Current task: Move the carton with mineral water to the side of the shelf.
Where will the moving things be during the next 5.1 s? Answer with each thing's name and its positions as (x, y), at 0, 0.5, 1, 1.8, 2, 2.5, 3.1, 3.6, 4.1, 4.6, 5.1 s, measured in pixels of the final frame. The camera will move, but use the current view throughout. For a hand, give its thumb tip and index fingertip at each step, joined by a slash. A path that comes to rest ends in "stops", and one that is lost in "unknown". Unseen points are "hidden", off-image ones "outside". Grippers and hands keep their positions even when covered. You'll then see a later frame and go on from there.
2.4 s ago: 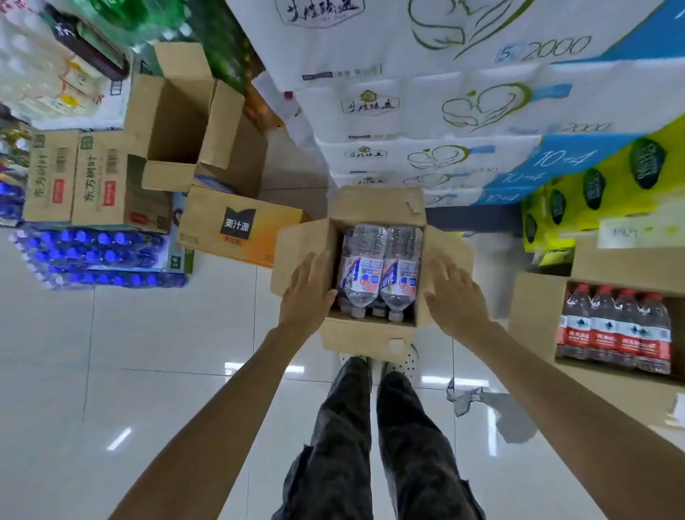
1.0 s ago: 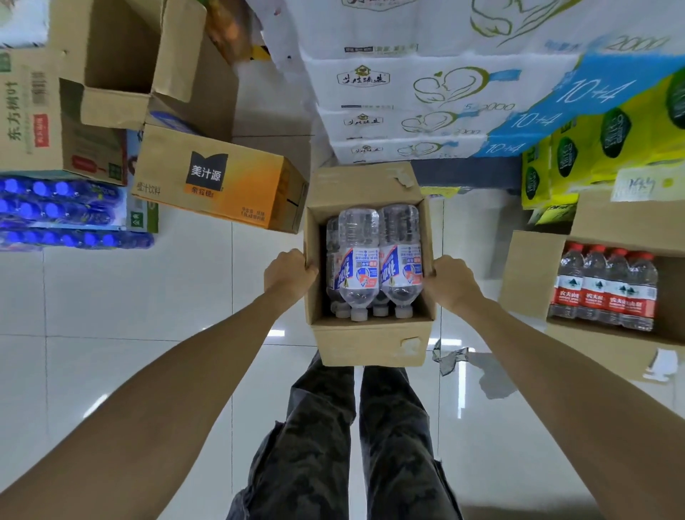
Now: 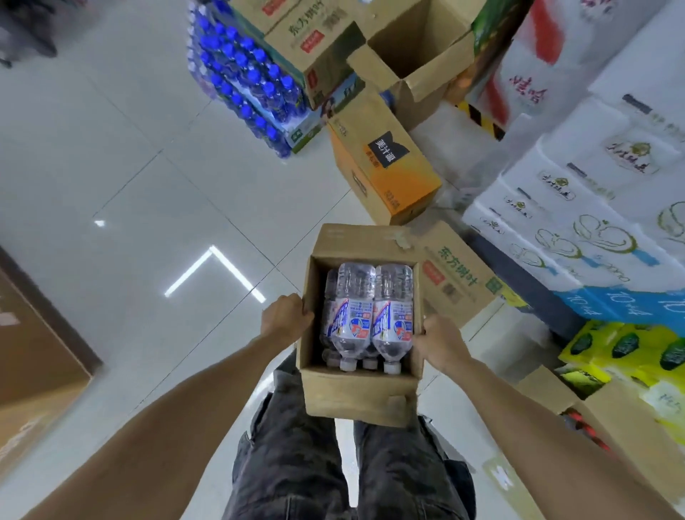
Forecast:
open brown cardboard carton: (362, 322) (227, 306) (107, 250) outside outside outside outside outside outside outside outside
clear water bottle with blue label: (353, 314) (216, 299) (93, 247) outside outside outside outside outside outside outside outside
clear water bottle with blue label: (393, 317) (260, 288) (133, 224) outside outside outside outside outside outside outside outside
left hand: (304, 310)/(297, 316) (176, 309)/(172, 322) (57, 269)/(57, 285) outside outside outside outside outside outside outside outside
right hand: (409, 338)/(417, 341) (267, 297)/(275, 297) (148, 229)/(150, 222) outside outside outside outside outside outside outside outside

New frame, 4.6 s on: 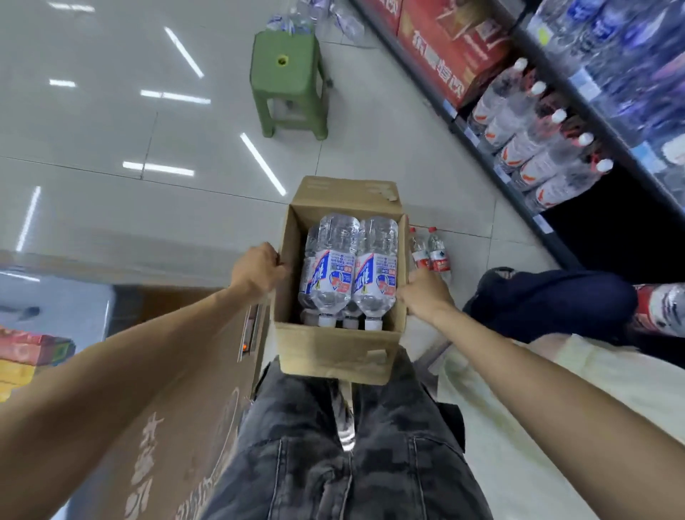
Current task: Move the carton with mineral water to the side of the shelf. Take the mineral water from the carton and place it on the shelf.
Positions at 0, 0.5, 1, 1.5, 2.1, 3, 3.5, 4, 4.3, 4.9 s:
open brown cardboard carton: (341, 279) (330, 106) outside outside (432, 29) (413, 62) (407, 80) (408, 82) (399, 77) (399, 77)
clear water bottle with blue label: (334, 268) (325, 109) (355, 2) outside (428, 33) (416, 65) (410, 83) stops
clear water bottle with blue label: (376, 271) (364, 104) (392, 3) outside (441, 57) (408, 85) (400, 100) (401, 101) (397, 97) (397, 97)
left hand: (282, 266)/(275, 269) (278, 104)/(268, 108) outside outside outside (427, 33)/(425, 26) (423, 60)/(421, 47) (424, 65)/(423, 50) (436, 71)/(437, 60) (414, 69)/(414, 86)
right hand: (406, 292)/(407, 295) (388, 116)/(391, 118) (407, 20)/(416, 16) (443, 9)/(450, 9) (434, 67)/(433, 81) (397, 89)/(391, 91) (390, 100)/(385, 103) (393, 97)/(387, 104) (417, 92)/(419, 101) (385, 94)/(400, 85)

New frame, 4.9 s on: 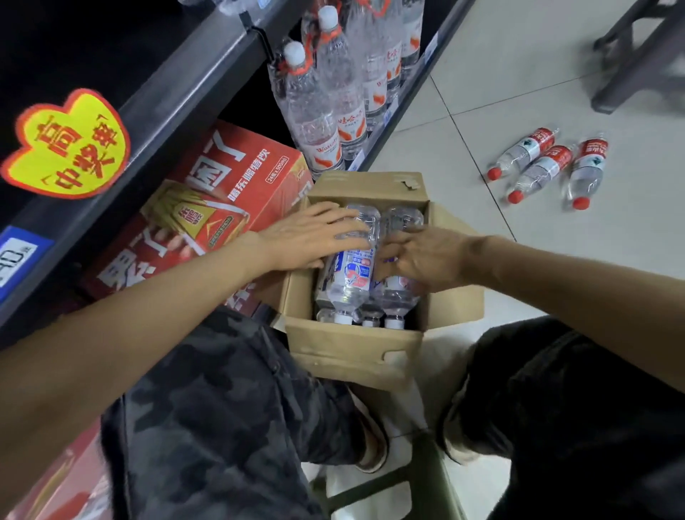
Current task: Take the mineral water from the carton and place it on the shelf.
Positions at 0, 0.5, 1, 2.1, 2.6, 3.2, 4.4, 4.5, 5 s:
clear water bottle with blue label: (352, 263) (350, 261) (330, 257) (340, 193) (221, 70) outside outside outside outside
clear water bottle with blue label: (399, 267) (397, 265) (390, 259) (395, 205) (343, 58) outside outside outside outside
left hand: (320, 265)/(368, 238) (320, 265)/(373, 243) (310, 255)/(346, 213) (370, 206)/(335, 170) (289, 92)/(212, 39) outside outside outside outside
right hand: (405, 292)/(369, 273) (386, 294)/(360, 298) (392, 287)/(368, 268) (371, 199)/(388, 158) outside unknown

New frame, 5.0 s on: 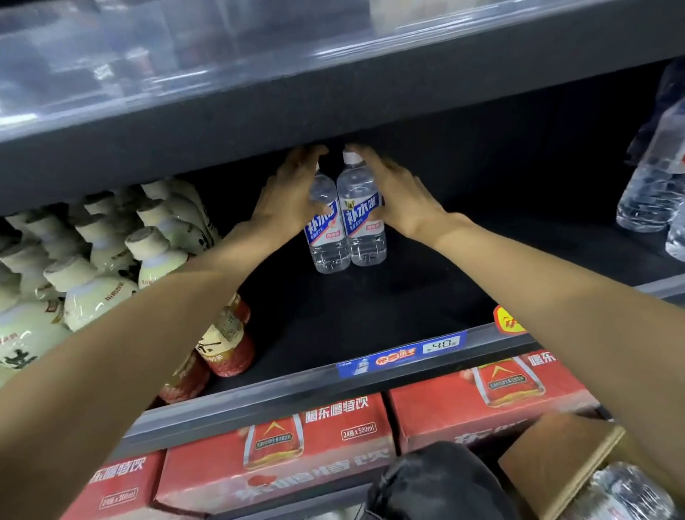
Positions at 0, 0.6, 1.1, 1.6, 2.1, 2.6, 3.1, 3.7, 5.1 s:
clear water bottle with blue label: (324, 220) (304, 206) (308, 210) (302, 204) stops
clear water bottle with blue label: (362, 209) (336, 195) (339, 191) (336, 198) stops
left hand: (325, 208)/(324, 151) (306, 195)/(302, 148) (315, 204)/(321, 145) (499, 256)/(521, 191) outside outside outside (594, 512)/outside (613, 505)/outside
right hand: (376, 209)/(352, 146) (357, 192)/(333, 133) (364, 221)/(346, 168) (585, 295)/(588, 224) outside outside outside outside outside

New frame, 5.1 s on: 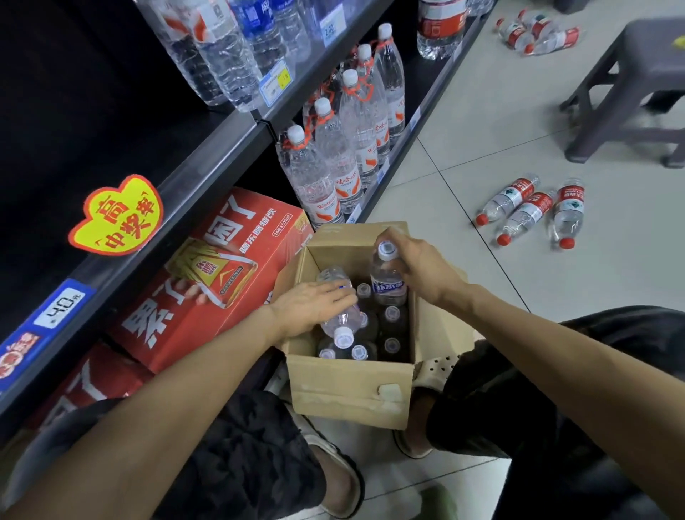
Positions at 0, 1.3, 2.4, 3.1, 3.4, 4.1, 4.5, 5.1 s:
clear water bottle with blue label: (338, 308) outside outside outside outside outside outside outside
clear water bottle with blue label: (389, 274) outside outside (3, 167) outside outside outside outside
left hand: (316, 302)/(355, 290) outside outside outside outside outside outside outside
right hand: (388, 266)/(384, 244) outside outside outside outside outside outside (65, 131)/(27, 82)

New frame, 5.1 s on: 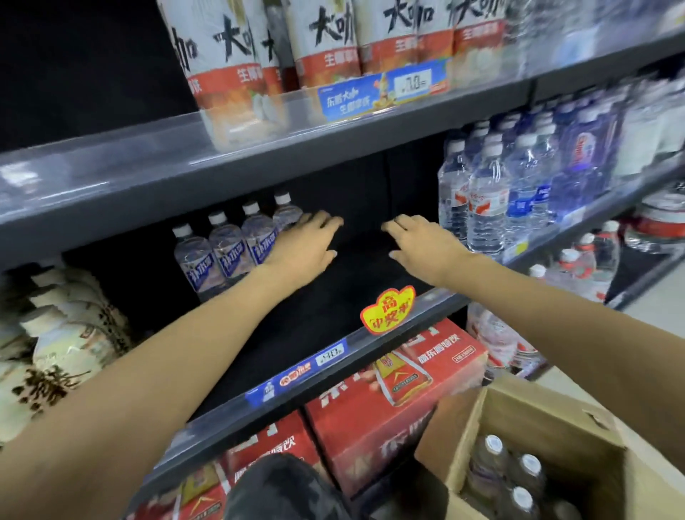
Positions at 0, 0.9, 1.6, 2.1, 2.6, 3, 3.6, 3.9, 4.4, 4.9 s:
clear water bottle with blue label: hidden hidden (477, 516) (476, 519) (480, 510) (489, 497) (510, 437) (483, 331) (392, 220) (334, 253)
clear water bottle with blue label: hidden (519, 511) (519, 511) (517, 510) (524, 501) (540, 493) (609, 446) (604, 346) (471, 215) (396, 239)
left hand: (333, 251)/(338, 219) (529, 422)/(541, 390) (471, 511)/(489, 505) outside (467, 510)/(478, 509) (480, 502)/(492, 486) (517, 408)/(517, 386) (493, 310)/(494, 286) (379, 229)/(393, 208) (336, 247)/(336, 228)
right hand: (390, 251)/(384, 220) (584, 445)/(565, 412) (534, 495)/(510, 468) (521, 493)/(497, 472) (529, 480)/(515, 463) (545, 475)/(532, 454) (604, 389)/(593, 375) (636, 292)/(601, 272) (520, 191)/(477, 171) (417, 217)/(393, 206)

